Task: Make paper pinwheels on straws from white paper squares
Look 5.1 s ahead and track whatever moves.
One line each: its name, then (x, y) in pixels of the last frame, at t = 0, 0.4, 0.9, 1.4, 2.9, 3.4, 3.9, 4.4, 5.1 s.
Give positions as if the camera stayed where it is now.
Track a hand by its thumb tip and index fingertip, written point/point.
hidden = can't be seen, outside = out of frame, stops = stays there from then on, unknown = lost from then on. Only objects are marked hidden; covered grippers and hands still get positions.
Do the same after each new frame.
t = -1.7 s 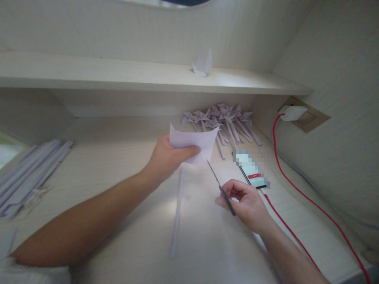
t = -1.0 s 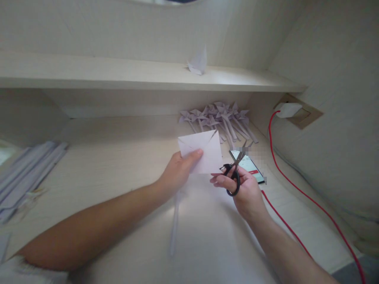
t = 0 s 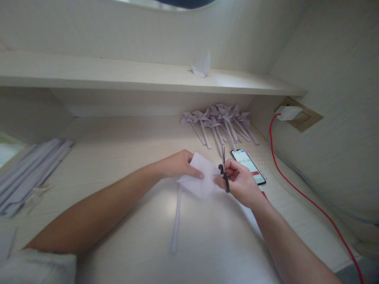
white paper square: (200, 177) (191, 157) (196, 160) (202, 162) (204, 164) (204, 163) (206, 163) (204, 162) (193, 146)
black-handled scissors: (224, 169) (217, 182) (214, 193) (216, 195) (216, 195) (216, 195) (216, 195) (216, 195) (216, 185)
left hand: (205, 179)/(204, 175) (195, 157)/(194, 155) (199, 161)/(198, 158) (205, 164)/(204, 160) (206, 164)/(207, 161) (207, 163)/(207, 160) (208, 165)/(208, 160) (208, 164)/(208, 160) (198, 145)/(197, 141)
right hand: (213, 182)/(222, 174) (224, 188)/(226, 186) (223, 194)/(222, 200) (213, 186)/(210, 184) (215, 183)/(211, 183) (215, 182)/(211, 182) (216, 180)/(226, 176) (217, 179)/(224, 177) (222, 193)/(223, 195)

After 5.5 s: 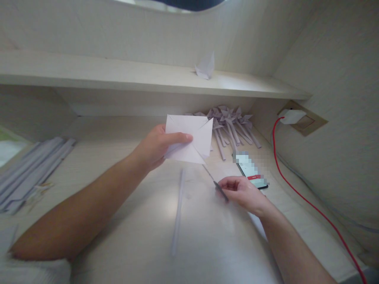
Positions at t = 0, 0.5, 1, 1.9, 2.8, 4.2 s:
white paper square: (189, 139) (191, 142) (193, 144) (193, 144) (189, 138) (207, 176)
black-handled scissors: (216, 184) (224, 188) (223, 189) (223, 188) (221, 185) (217, 199)
left hand: (195, 138)/(196, 133) (196, 142)/(196, 137) (198, 144)/(197, 139) (198, 146)/(196, 139) (196, 138)/(194, 134) (208, 176)/(209, 172)
right hand: (216, 195)/(217, 194) (213, 202)/(226, 197) (211, 201)/(228, 199) (211, 202)/(228, 199) (214, 196)/(225, 192) (216, 189)/(215, 191)

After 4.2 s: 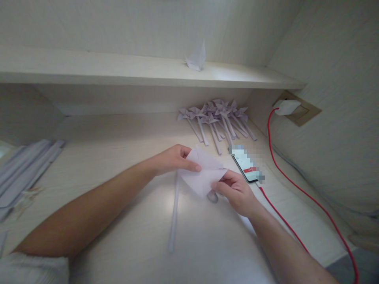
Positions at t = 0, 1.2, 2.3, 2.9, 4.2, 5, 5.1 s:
white paper square: (202, 171) (202, 161) (197, 151) (190, 142) (187, 137) (185, 136) (184, 134)
black-handled scissors: (212, 196) (212, 196) (212, 196) (211, 182) (219, 180) (218, 177) (218, 177)
left hand: (203, 171)/(203, 168) (206, 162)/(203, 161) (202, 153)/(198, 150) (195, 143)/(196, 138) (192, 139)/(193, 134) (191, 136)/(189, 132) (191, 135)/(187, 131)
right hand: (210, 184)/(210, 186) (211, 182)/(211, 180) (212, 183)/(217, 186) (219, 191)/(219, 189) (211, 191)/(221, 190) (213, 187)/(225, 188) (212, 188)/(221, 186)

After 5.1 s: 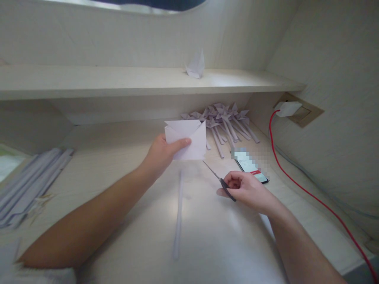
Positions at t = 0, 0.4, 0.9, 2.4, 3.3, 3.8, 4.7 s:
white paper square: (186, 140) (200, 153) (213, 168) (205, 168) (205, 168) (197, 158) (185, 145)
black-handled scissors: (221, 181) (208, 188) (210, 195) (210, 195) (210, 195) (210, 190) (215, 182)
left hand: (192, 140)/(189, 136) (204, 156)/(203, 151) (207, 159)/(209, 159) (207, 171)/(207, 172) (206, 171)/(205, 173) (201, 160)/(199, 157) (190, 147)/(191, 139)
right hand: (216, 192)/(225, 191) (214, 181)/(214, 186) (220, 180)/(219, 182) (213, 189)/(212, 189) (211, 186)/(216, 184) (216, 195)/(220, 197) (211, 199)/(210, 192)

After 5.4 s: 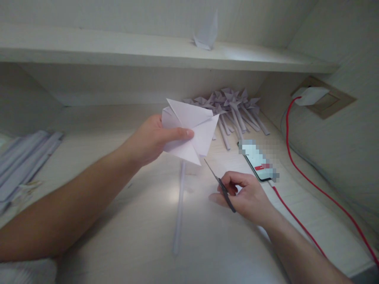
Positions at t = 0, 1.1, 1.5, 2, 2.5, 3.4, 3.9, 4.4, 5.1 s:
white paper square: (190, 131) (193, 135) (192, 135) (188, 131) (203, 154) (188, 151) (216, 146) (207, 161) (201, 181)
small wooden toothpick pin: hidden hidden hidden hidden hidden hidden hidden (245, 149) (203, 146)
left hand: (194, 135)/(195, 126) (197, 139)/(196, 132) (197, 139)/(196, 133) (194, 134)/(195, 126) (206, 156)/(204, 154) (194, 151)/(191, 149) (211, 151)/(213, 153) (207, 162)/(203, 171) (199, 163)/(192, 179)
right hand: (208, 197)/(225, 196) (209, 196)/(226, 196) (210, 196)/(232, 197) (223, 191)/(231, 188) (219, 179)/(218, 168) (197, 172)/(196, 175) (208, 177)/(207, 181) (248, 147)/(247, 145) (212, 147)/(207, 153)

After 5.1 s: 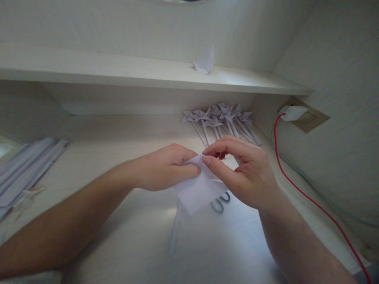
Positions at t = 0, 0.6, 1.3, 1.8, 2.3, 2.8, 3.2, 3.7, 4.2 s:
white paper square: (200, 185) (189, 167) (190, 189) (189, 194) (189, 197) (188, 199) (186, 199) (196, 184) (196, 183)
small wooden toothpick pin: (201, 155) (202, 154) (211, 177) stops
left hand: (198, 170)/(192, 184) (199, 153)/(199, 158) (204, 174)/(202, 179) (205, 178)/(203, 183) (204, 179)/(202, 184) (200, 178)/(208, 183) (203, 179)/(205, 185) (208, 176)/(205, 172) (206, 173)/(202, 170)
right hand: (209, 157)/(205, 161) (203, 155)/(200, 159) (219, 181)/(221, 179) (218, 182)/(218, 180) (218, 182)/(218, 181) (218, 181)/(217, 181) (217, 182)/(216, 183) (214, 179)/(214, 179) (213, 176)/(212, 177)

